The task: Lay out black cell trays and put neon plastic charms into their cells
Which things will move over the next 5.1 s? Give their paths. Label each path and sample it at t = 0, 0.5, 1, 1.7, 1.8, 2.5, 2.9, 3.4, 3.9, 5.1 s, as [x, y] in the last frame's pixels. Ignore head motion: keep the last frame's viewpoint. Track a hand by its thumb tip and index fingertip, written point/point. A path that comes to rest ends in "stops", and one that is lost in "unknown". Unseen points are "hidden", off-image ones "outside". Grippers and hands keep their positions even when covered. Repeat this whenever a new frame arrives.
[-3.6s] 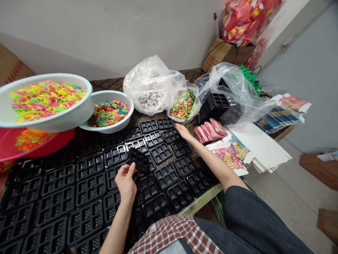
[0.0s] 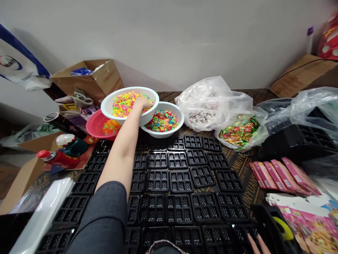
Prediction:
handful of neon charms: hidden hidden [147, 110] [207, 214] [207, 215] [187, 219] [186, 226] [186, 226] [178, 226] [169, 223]
magenta plastic charm: hidden hidden hidden hidden hidden hidden [255, 236] [247, 235] [239, 234] [239, 234]
orange plastic charm: hidden hidden hidden hidden hidden hidden hidden [235, 235] [209, 234] [209, 234]
left hand: [152, 107]/[148, 103] [146, 105]/[145, 102] [149, 97]/[149, 103] [215, 212]/[212, 211] [213, 209]/[209, 210] [190, 206]/[187, 212] [188, 217]/[192, 211] [188, 215]/[191, 213] [181, 215]/[183, 212] [175, 218]/[172, 210]

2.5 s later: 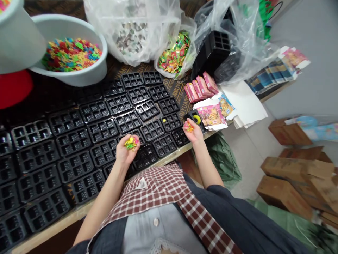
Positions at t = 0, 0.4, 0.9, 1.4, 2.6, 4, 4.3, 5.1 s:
handful of neon charms: [131, 143] [133, 148] [133, 148] [127, 152] [119, 154] [107, 155] [105, 155] [102, 151]
magenta plastic charm: hidden [183, 132] [178, 134] [174, 136] stops
orange plastic charm: hidden hidden [171, 138] [157, 146] stops
pink plastic charm: hidden hidden hidden hidden hidden hidden [122, 131] [118, 122]
left hand: [131, 134]/[131, 139] [133, 142]/[136, 137] [133, 141]/[135, 138] [127, 144]/[129, 141] [123, 148]/[120, 145] [105, 144]/[107, 145] [103, 145]/[105, 146] [100, 141]/[101, 142]
right hand: [186, 119]/[188, 119] [181, 126]/[183, 127] [164, 137]/[163, 138] [148, 133]/[147, 134] [141, 129]/[143, 129] [121, 135]/[118, 136] [119, 131]/[117, 132] [144, 99]/[142, 95]

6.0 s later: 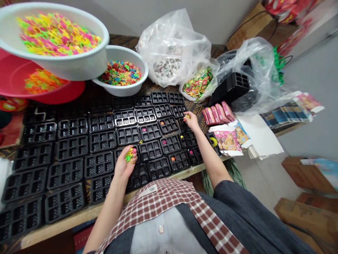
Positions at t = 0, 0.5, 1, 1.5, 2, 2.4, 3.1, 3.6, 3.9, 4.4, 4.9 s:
handful of neon charms: [130, 155] [129, 157] [128, 156] [129, 156] [125, 157] [120, 160] [121, 160] [126, 160] [124, 163] [105, 169] [91, 180]
yellow ring charm: [140, 142] [140, 142] [140, 142] [140, 142] [140, 142] [140, 143] [144, 149] stops
orange plastic charm: [186, 116] [185, 119] [186, 120] [182, 123] stops
yellow plastic charm: hidden hidden hidden [180, 108] [173, 107] [175, 111] stops
green ring charm: hidden hidden hidden hidden hidden hidden hidden hidden [155, 167] [132, 175] [127, 176]
left hand: [132, 147]/[132, 146] [130, 147]/[130, 148] [129, 147]/[129, 148] [130, 147]/[130, 148] [125, 148]/[125, 149] [120, 150]/[120, 151] [121, 151]/[121, 151] [127, 151]/[127, 152] [125, 152]/[125, 154] [105, 156]/[105, 159] [89, 168]/[89, 171]
right hand: [184, 117]/[183, 114] [182, 119]/[181, 118] [184, 119]/[182, 117] [179, 108]/[179, 108] [172, 108]/[168, 108] [143, 141]/[140, 143] [145, 138]/[143, 139] [152, 170]/[148, 169] [153, 169]/[147, 167] [133, 175]/[127, 176] [114, 162]/[111, 164]

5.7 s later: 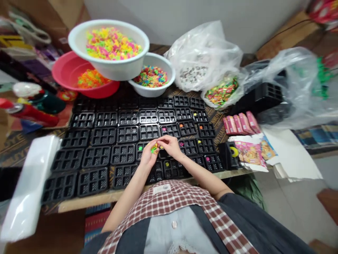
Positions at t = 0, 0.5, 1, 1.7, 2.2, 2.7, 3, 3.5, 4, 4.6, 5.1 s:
handful of neon charms: [155, 149] [164, 131] [165, 125] [171, 126] [171, 126] [167, 124] [163, 121] [162, 124] [159, 123] [152, 120] [153, 125]
yellow plastic charm: hidden hidden hidden hidden [176, 121] [195, 98] [193, 100] stops
yellow plastic charm: hidden hidden hidden hidden hidden hidden hidden [167, 117] [177, 96] stops
left hand: [157, 141]/[156, 140] [165, 124]/[167, 124] [165, 119]/[169, 115] [171, 120]/[174, 118] [174, 121]/[174, 118] [170, 117]/[168, 117] [166, 114]/[164, 115] [167, 116]/[164, 116] [163, 116]/[160, 114] [151, 114]/[155, 110] [153, 117]/[154, 117]
right hand: [157, 141]/[155, 141] [182, 108]/[180, 107] [167, 128]/[165, 121] [174, 124]/[171, 122] [176, 119]/[176, 121] [194, 96]/[193, 98] [193, 100]/[192, 101] [166, 115]/[164, 116] [175, 96]/[175, 95] [160, 98]/[160, 99] [154, 117]/[154, 121]

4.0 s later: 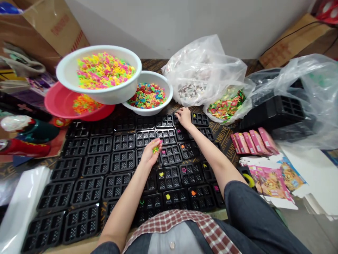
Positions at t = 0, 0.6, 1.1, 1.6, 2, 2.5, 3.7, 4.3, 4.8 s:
handful of neon charms: [156, 149] [149, 146] [150, 151] [146, 153] [137, 158] [136, 157] [136, 160] [127, 157] [127, 159]
left hand: [161, 141]/[158, 139] [147, 139]/[152, 134] [150, 141]/[151, 142] [147, 145]/[148, 144] [136, 145]/[138, 148] [136, 149]/[137, 148] [135, 146]/[138, 153] [135, 154]/[133, 156] [134, 155]/[134, 157]
right hand: [175, 114]/[175, 113] [159, 117]/[158, 117] [150, 143]/[151, 146] [160, 132]/[159, 134] [156, 145]/[156, 143] [158, 148]/[158, 148] [135, 156]/[133, 154] stops

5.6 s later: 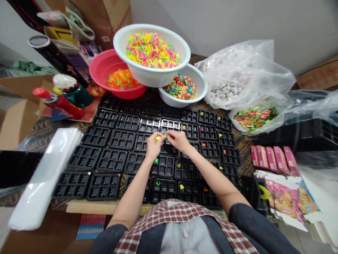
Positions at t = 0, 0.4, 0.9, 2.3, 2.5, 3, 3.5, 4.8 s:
handful of neon charms: [158, 138] [157, 139] [149, 138] [149, 135] [151, 135] [155, 137] [147, 137] [140, 137]
green plastic charm: [165, 135] [163, 136] [163, 136] [165, 136] [162, 143] stops
left hand: [166, 135]/[163, 138] [162, 136]/[162, 138] [149, 129]/[151, 130] [148, 128]/[149, 129] [150, 128]/[151, 129] [156, 132]/[155, 131] [143, 128]/[147, 127] [135, 125]/[140, 130]
right hand: [166, 135]/[163, 136] [166, 125]/[162, 128] [168, 123]/[164, 123] [163, 136]/[165, 136] [160, 138]/[162, 139] [157, 131]/[156, 132] [165, 107]/[163, 109] [137, 135]/[137, 135]

